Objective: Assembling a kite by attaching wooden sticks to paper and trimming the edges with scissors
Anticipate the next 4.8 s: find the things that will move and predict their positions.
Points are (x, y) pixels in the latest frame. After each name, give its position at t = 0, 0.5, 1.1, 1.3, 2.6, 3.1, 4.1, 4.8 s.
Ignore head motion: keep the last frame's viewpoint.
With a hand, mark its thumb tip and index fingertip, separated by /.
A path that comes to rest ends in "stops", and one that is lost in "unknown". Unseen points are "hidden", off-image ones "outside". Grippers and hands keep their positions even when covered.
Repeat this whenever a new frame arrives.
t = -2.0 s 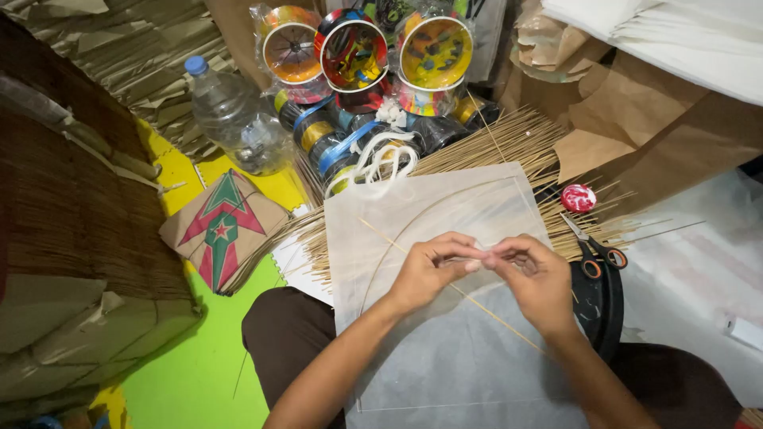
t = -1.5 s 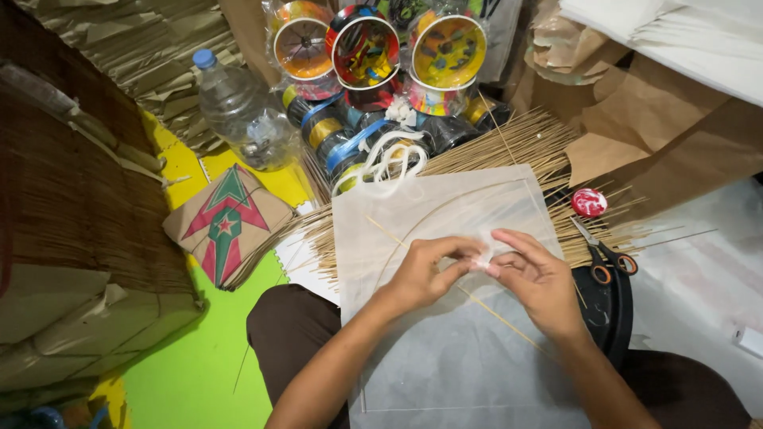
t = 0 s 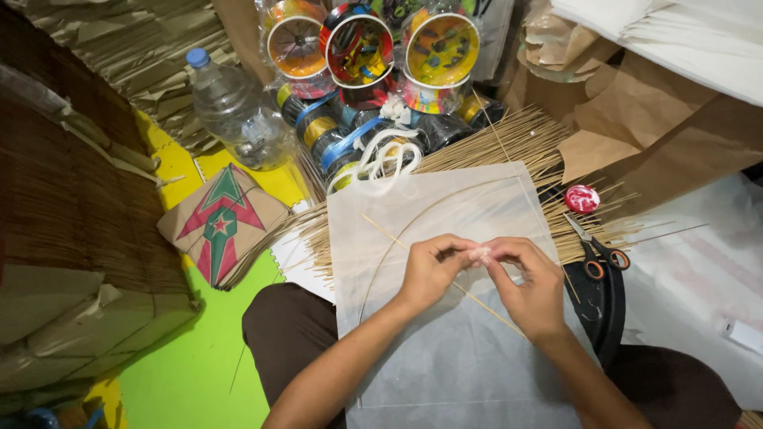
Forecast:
white kite paper with stick frame: (453, 293) (453, 293) (453, 293) (453, 293) (465, 288) (467, 300) (469, 307) (426, 271)
black and orange scissors: (595, 249) (595, 249) (595, 249) (595, 249) (589, 243) (587, 260) (590, 256) (613, 256)
left hand: (478, 255)/(480, 247) (429, 227)/(429, 199) (386, 209)/(386, 199) (379, 213)/(380, 206) (373, 210)/(361, 180) (367, 206)/(363, 184) (356, 232)/(350, 200) (301, 232)/(303, 205)
right hand: (482, 256)/(487, 255) (474, 208)/(472, 204) (429, 137)/(428, 121) (469, 157)/(469, 148) (591, 262)/(603, 241) (599, 274)/(605, 249) (596, 274)/(607, 246) (617, 267)/(620, 242)

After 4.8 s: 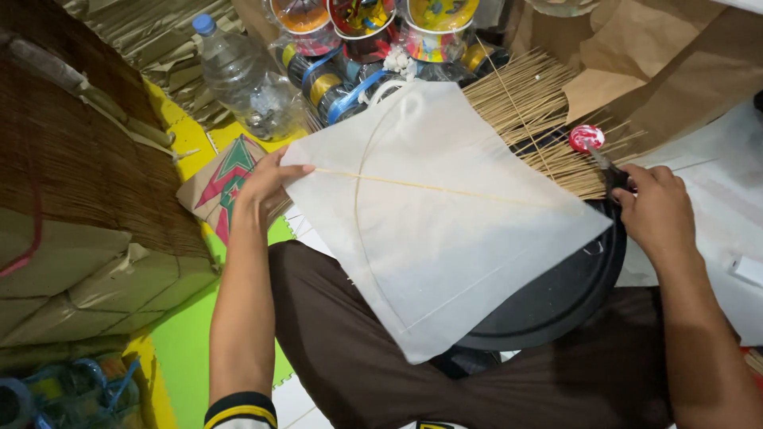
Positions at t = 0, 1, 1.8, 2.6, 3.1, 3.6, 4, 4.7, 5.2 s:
white kite paper with stick frame: (429, 209) (449, 228) (443, 230) (448, 233) (459, 233) (462, 218) (443, 199) (428, 198) (429, 194)
black and orange scissors: (612, 174) (636, 179) (618, 172) stops
left hand: (307, 172)/(308, 149) (318, 206)/(309, 181) (320, 201)/(307, 173) (345, 172)/(337, 161) (384, 145)/(371, 146) (379, 144)/(376, 139) (338, 147)/(344, 133) (318, 182)/(313, 183) (404, 177)/(405, 147)
right hand: (621, 196)/(626, 170) (640, 200)/(656, 185) (586, 226)/(591, 204) (582, 235)/(586, 226) (581, 236)/(588, 229) (588, 213)/(597, 205) (562, 125)/(559, 99) (482, 103)/(475, 80) (444, 216)/(447, 175)

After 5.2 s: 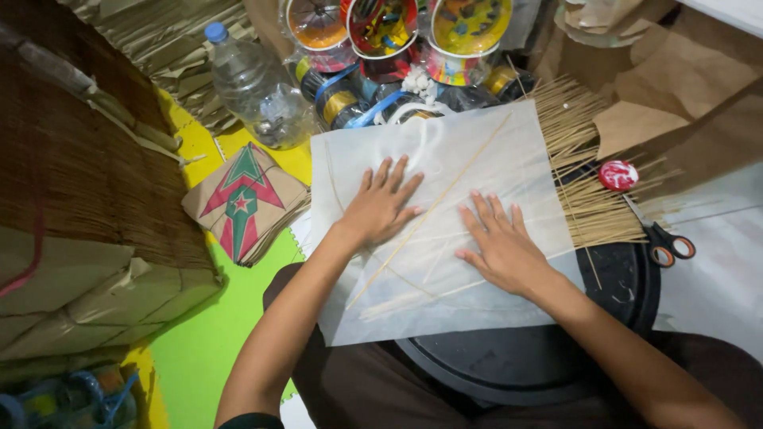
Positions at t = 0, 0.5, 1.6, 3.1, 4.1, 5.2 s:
left hand: (419, 210)/(420, 177) (428, 209)/(441, 182) (429, 233)/(428, 193) (427, 199)/(435, 172) (414, 256)/(422, 232) (435, 231)/(438, 195)
right hand: (460, 253)/(464, 209) (447, 250)/(456, 209) (451, 250)/(478, 210) (443, 297)/(455, 250) (442, 251)/(447, 210) (454, 245)/(484, 208)

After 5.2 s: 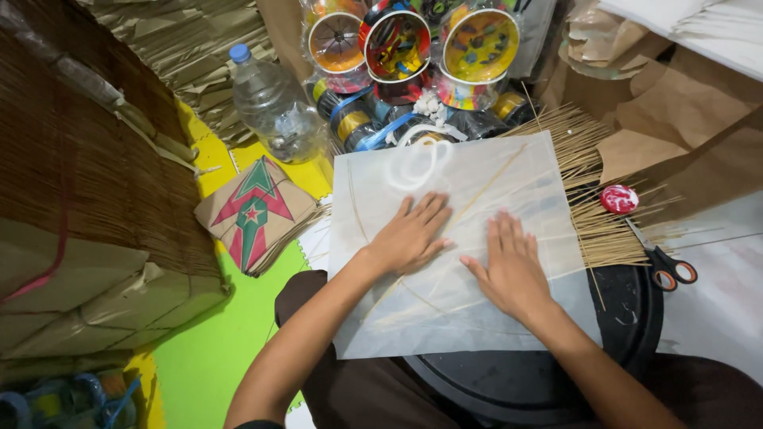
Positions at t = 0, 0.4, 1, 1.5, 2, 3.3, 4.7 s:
black and orange scissors: (660, 260) (660, 260) (660, 260) (660, 260) (660, 260) (668, 270) (602, 292)
left hand: (446, 242)/(450, 207) (458, 237)/(471, 211) (459, 231)/(471, 206) (516, 325)/(528, 273) (512, 338)/(525, 280) (519, 342)/(529, 330) (528, 340)/(535, 335)
right hand: (464, 257)/(494, 222) (464, 284)/(487, 244) (497, 371)/(507, 325) (616, 291)/(639, 255) (577, 320)/(589, 281) (666, 291)/(674, 271) (587, 308)/(594, 286)

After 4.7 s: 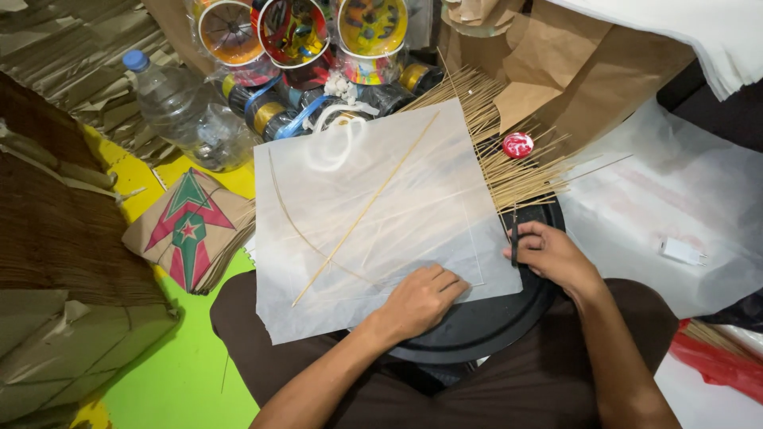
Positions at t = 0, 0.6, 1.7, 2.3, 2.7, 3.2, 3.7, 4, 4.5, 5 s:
black and orange scissors: (515, 236) (519, 235) (544, 338) (516, 342) (513, 335) stops
left hand: (457, 291)/(463, 286) (479, 291)/(484, 276) (478, 298)/(485, 285) (478, 298)/(484, 287) (477, 298)/(485, 285) (479, 298)/(483, 286) (478, 298)/(483, 287) (479, 297)/(484, 287) (480, 299)/(484, 288) (490, 306)/(497, 296)
right hand: (508, 254)/(512, 234) (512, 250)/(515, 233) (549, 355)/(523, 343) (515, 361)/(500, 357) (510, 355)/(498, 353) (504, 350)/(502, 355) (502, 350)/(501, 356) (502, 351)/(502, 355) (505, 346)/(503, 356) (507, 345)/(503, 359)

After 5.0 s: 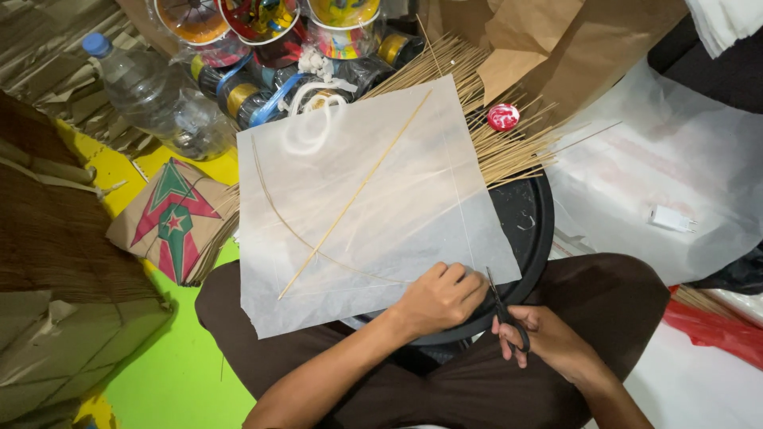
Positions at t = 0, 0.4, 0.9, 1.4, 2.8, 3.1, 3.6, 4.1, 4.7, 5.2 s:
white kite paper with stick frame: (366, 203) (368, 204) (369, 205) (369, 204) (371, 207) (372, 207) (372, 208) (371, 208) (374, 210) (382, 208)
black and orange scissors: (502, 312) (503, 310) (502, 312) (502, 311) (502, 303) (502, 302) (501, 301) (500, 297) (503, 296) (509, 298)
left hand: (478, 287)/(485, 277) (481, 288)/(484, 280) (481, 290)/(486, 281) (481, 288)/(485, 282) (485, 293)/(488, 287) (485, 294)/(488, 288) (486, 293)/(487, 288) (485, 293)/(488, 288) (463, 297)/(479, 251) (471, 219)/(487, 181)

